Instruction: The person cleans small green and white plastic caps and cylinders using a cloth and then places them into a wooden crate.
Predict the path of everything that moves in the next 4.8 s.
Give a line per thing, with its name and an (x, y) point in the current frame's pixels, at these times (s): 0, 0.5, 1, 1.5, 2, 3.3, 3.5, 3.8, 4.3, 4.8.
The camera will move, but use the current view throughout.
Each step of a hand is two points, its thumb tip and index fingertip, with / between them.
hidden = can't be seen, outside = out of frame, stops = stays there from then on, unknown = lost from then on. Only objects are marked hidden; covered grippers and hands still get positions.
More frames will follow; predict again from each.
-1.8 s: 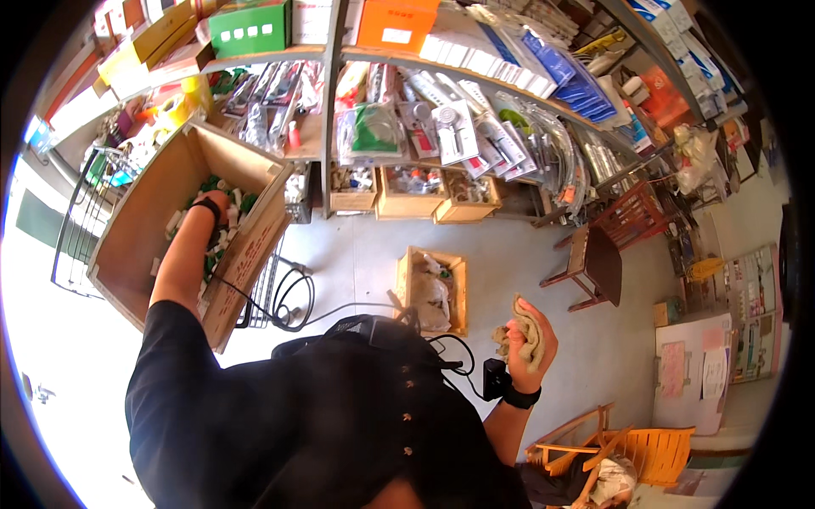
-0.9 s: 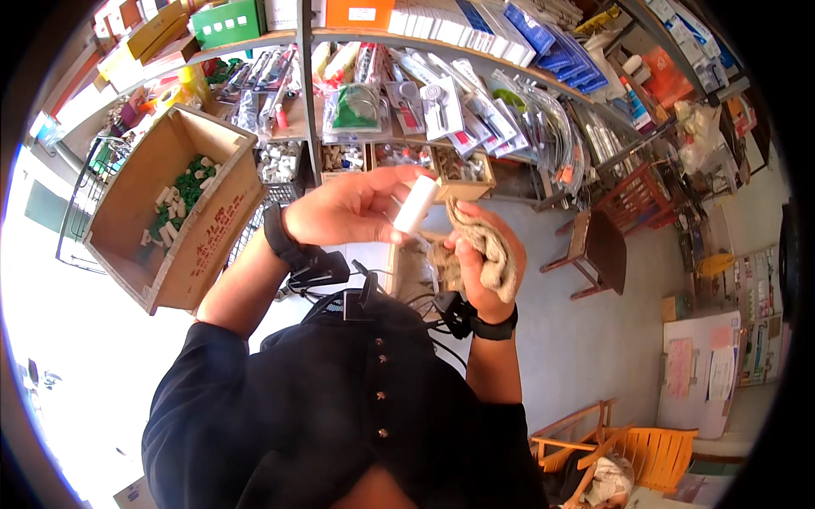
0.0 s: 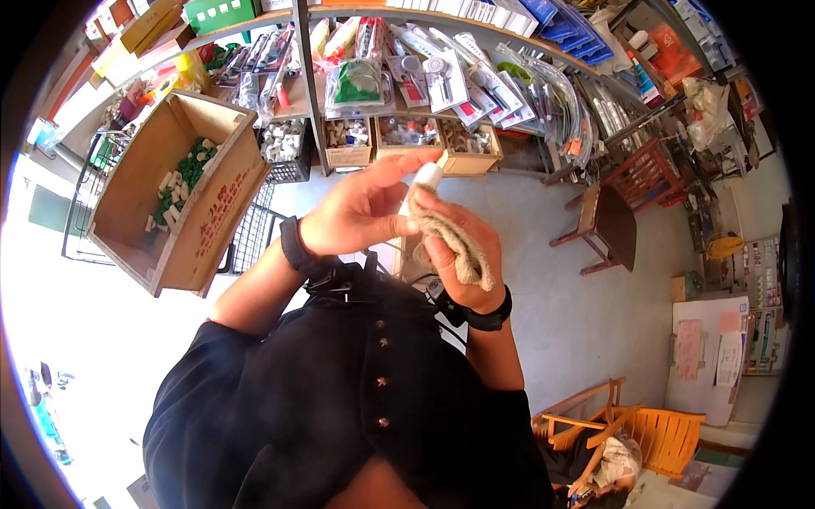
beige cloth: (455, 241) (456, 240) (462, 240) (457, 248) (456, 254) (456, 267) (475, 246) (465, 264) (464, 240) (483, 242)
white plastic cylinder: (423, 183) (414, 217) (421, 219) (420, 202) (422, 205) (424, 211) (418, 225) (425, 207) (410, 199) (416, 190)
left hand: (416, 235)/(430, 149) (415, 247)/(436, 169) (425, 254)/(444, 176) (418, 248)/(436, 154) (422, 264)/(446, 184) (421, 267)/(445, 191) (420, 274)/(447, 192) (416, 243)/(442, 185) (414, 215)/(434, 182) (402, 198)/(428, 179)
right hand: (431, 236)/(424, 194) (436, 239)/(432, 199) (440, 243)/(438, 206) (426, 248)/(430, 205) (429, 246)/(429, 210) (430, 261)/(423, 229) (437, 252)/(436, 218) (435, 264)/(432, 224) (439, 229)/(445, 193) (457, 239)/(451, 216)

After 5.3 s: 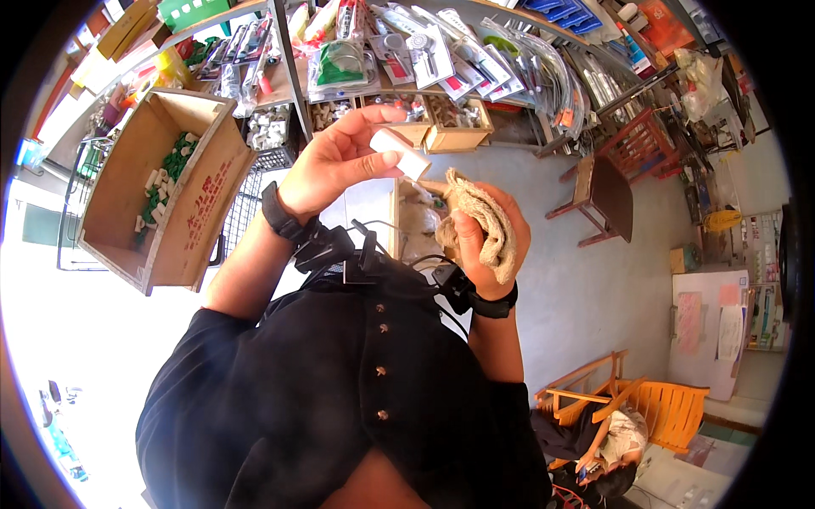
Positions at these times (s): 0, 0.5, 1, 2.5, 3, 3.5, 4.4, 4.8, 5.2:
beige cloth: (481, 221) (485, 226) (571, 259) (460, 217) (471, 210) (487, 188) (463, 221) (441, 217) (444, 217)
white plastic cylinder: (400, 154) (427, 191) (464, 180) hidden hidden hidden hidden hidden hidden
green plastic cap: hidden hidden hidden hidden hidden (323, 97) (420, 164) (406, 164) (406, 183)
left hand: (391, 157)/(399, 122) (421, 202)/(427, 180) (445, 186)/(459, 162) (205, 174)/(203, 167) (184, 154)/(181, 152) (312, 120)/(331, 58) (414, 191)/(432, 150) (404, 189)/(420, 147) (402, 199)/(429, 159)
right hand: (452, 211)/(467, 189) (459, 219)/(456, 202) (570, 242)/(553, 242) (437, 206)/(441, 195) (448, 197)/(452, 184) (466, 177)/(455, 169) (459, 222)/(459, 180) (440, 215)/(437, 175) (440, 215)/(435, 173)

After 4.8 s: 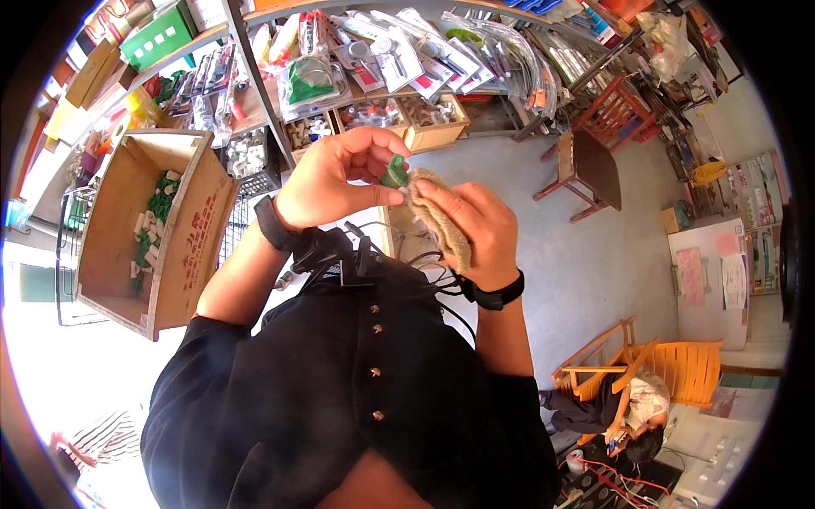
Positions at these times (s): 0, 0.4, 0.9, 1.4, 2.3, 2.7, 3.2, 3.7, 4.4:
green plastic cap: (396, 173) (398, 191) hidden hidden (382, 180) (386, 187) (385, 176) (414, 178) (399, 189)
left hand: (397, 198)/(407, 155) (396, 208)/(417, 165) (392, 176)/(420, 158) (389, 184)/(408, 162) (379, 200)/(389, 167) (380, 204)/(395, 175) (380, 190)/(388, 165) (398, 186)/(413, 172) (383, 199)/(402, 171)
right hand: (436, 218)/(428, 180) (437, 218)/(427, 179) (420, 214)/(414, 175) (422, 211)/(412, 172) (434, 228)/(425, 188) (425, 226)/(415, 190) (417, 220)/(408, 183) (424, 223)/(410, 197) (435, 221)/(423, 193)

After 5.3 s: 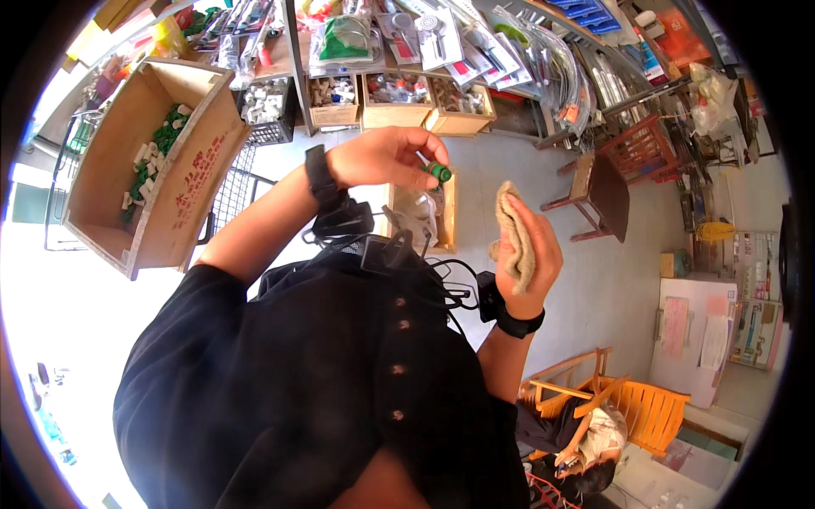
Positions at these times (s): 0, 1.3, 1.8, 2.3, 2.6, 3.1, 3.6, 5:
beige cloth: (513, 238) (442, 202) (421, 201) (438, 203) (446, 204) (486, 187) (503, 198) (451, 229)
white plastic cylinder: hidden hidden hidden (173, 86) (267, 45) (440, 163) (442, 162) (432, 160)
left hand: (431, 186)/(445, 167) (182, 152)/(177, 144) (205, 153)/(207, 129) (182, 92)/(176, 78) (264, 73)/(276, 24) (431, 197)/(469, 124) (437, 203)/(469, 116) (417, 207)/(450, 133)
right hand: (507, 233)/(514, 197) (439, 195)/(434, 156) (420, 196)/(413, 158) (433, 208)/(426, 164) (441, 204)/(432, 160) (466, 178)/(479, 136) (468, 189)/(475, 152) (423, 224)/(429, 182)

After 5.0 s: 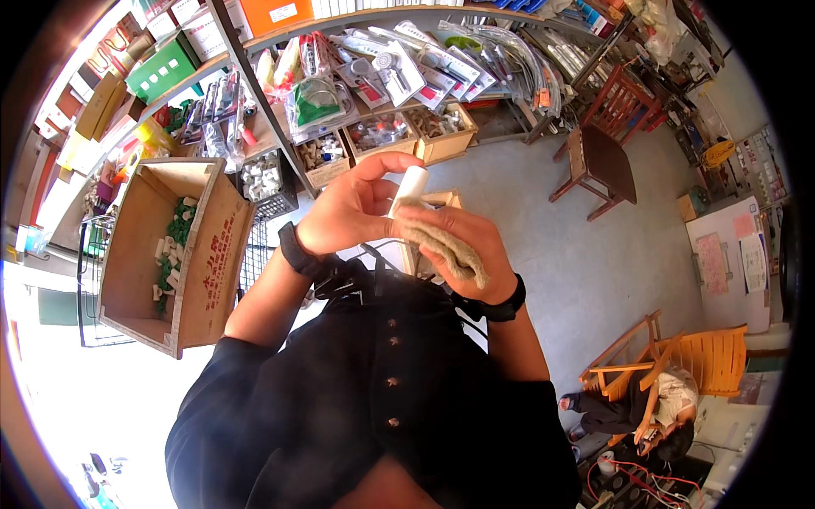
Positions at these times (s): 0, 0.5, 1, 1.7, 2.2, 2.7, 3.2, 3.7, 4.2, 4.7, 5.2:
beige cloth: (443, 243) (446, 246) (443, 256) (457, 224) (462, 220) (473, 219) (496, 206) (438, 224) (439, 234) (435, 239) (451, 226)
white plastic cylinder: (410, 190) (414, 192) (412, 200) (408, 212) (410, 210) (411, 207) (407, 198) (405, 204) (412, 187) (408, 193) (398, 188)
left hand: (409, 233)/(419, 161) (412, 238)/(420, 163) (411, 242)/(423, 172) (413, 242)/(425, 172) (414, 243)/(423, 171) (413, 244)/(425, 173) (410, 237)/(418, 166) (409, 236)/(419, 170) (411, 240)/(421, 172) (413, 244)/(423, 172) (399, 218)/(418, 160)
right hand: (419, 246)/(410, 208) (425, 247)/(413, 210) (421, 259)/(409, 226) (430, 225)/(430, 183) (436, 219)/(440, 183) (442, 225)/(440, 185) (514, 184)/(482, 193) (422, 230)/(419, 191) (420, 239)/(412, 201) (419, 244)/(411, 203) (431, 232)/(424, 191)

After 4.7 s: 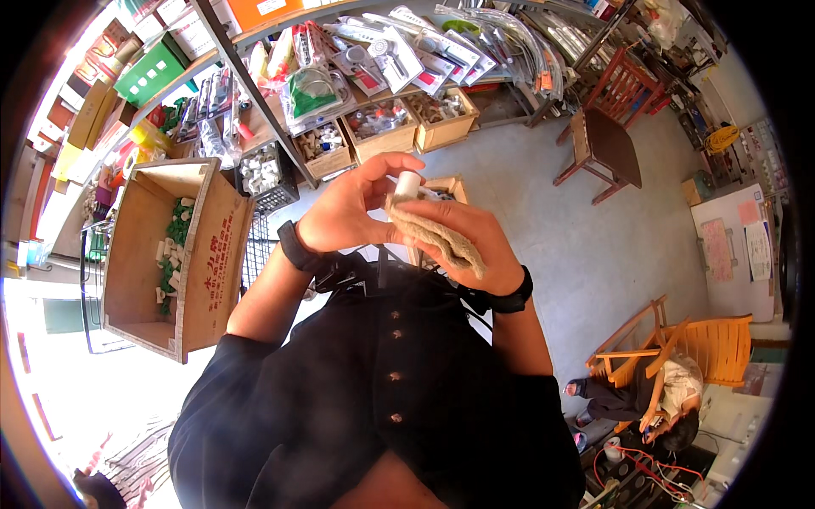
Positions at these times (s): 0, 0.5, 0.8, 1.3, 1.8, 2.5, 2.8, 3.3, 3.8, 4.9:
beige cloth: (437, 237) (453, 222) (447, 207) (460, 220) (488, 226) (478, 232) (535, 235) (539, 238) (497, 225) (463, 237)
white plastic cylinder: (406, 188) (396, 183) (398, 184) (403, 193) (396, 178) (414, 208) (412, 177) hidden hidden hidden
left hand: (413, 243)/(421, 166) (398, 215)/(416, 153) (402, 201)/(416, 152) (395, 200)/(420, 175) (391, 188)/(390, 152) (412, 223)/(425, 200) (411, 190)/(420, 167) (372, 156)/(378, 137) (141, 133)/(145, 128) (203, 219)/(201, 209)
right hand: (420, 242)/(410, 199) (432, 229)/(423, 186) (428, 212)/(428, 167) (435, 230)/(433, 199) (458, 222)/(468, 192) (449, 231)/(441, 216) (510, 231)/(504, 219) (512, 233)/(510, 218) (470, 222)/(470, 208) (432, 231)/(437, 214)

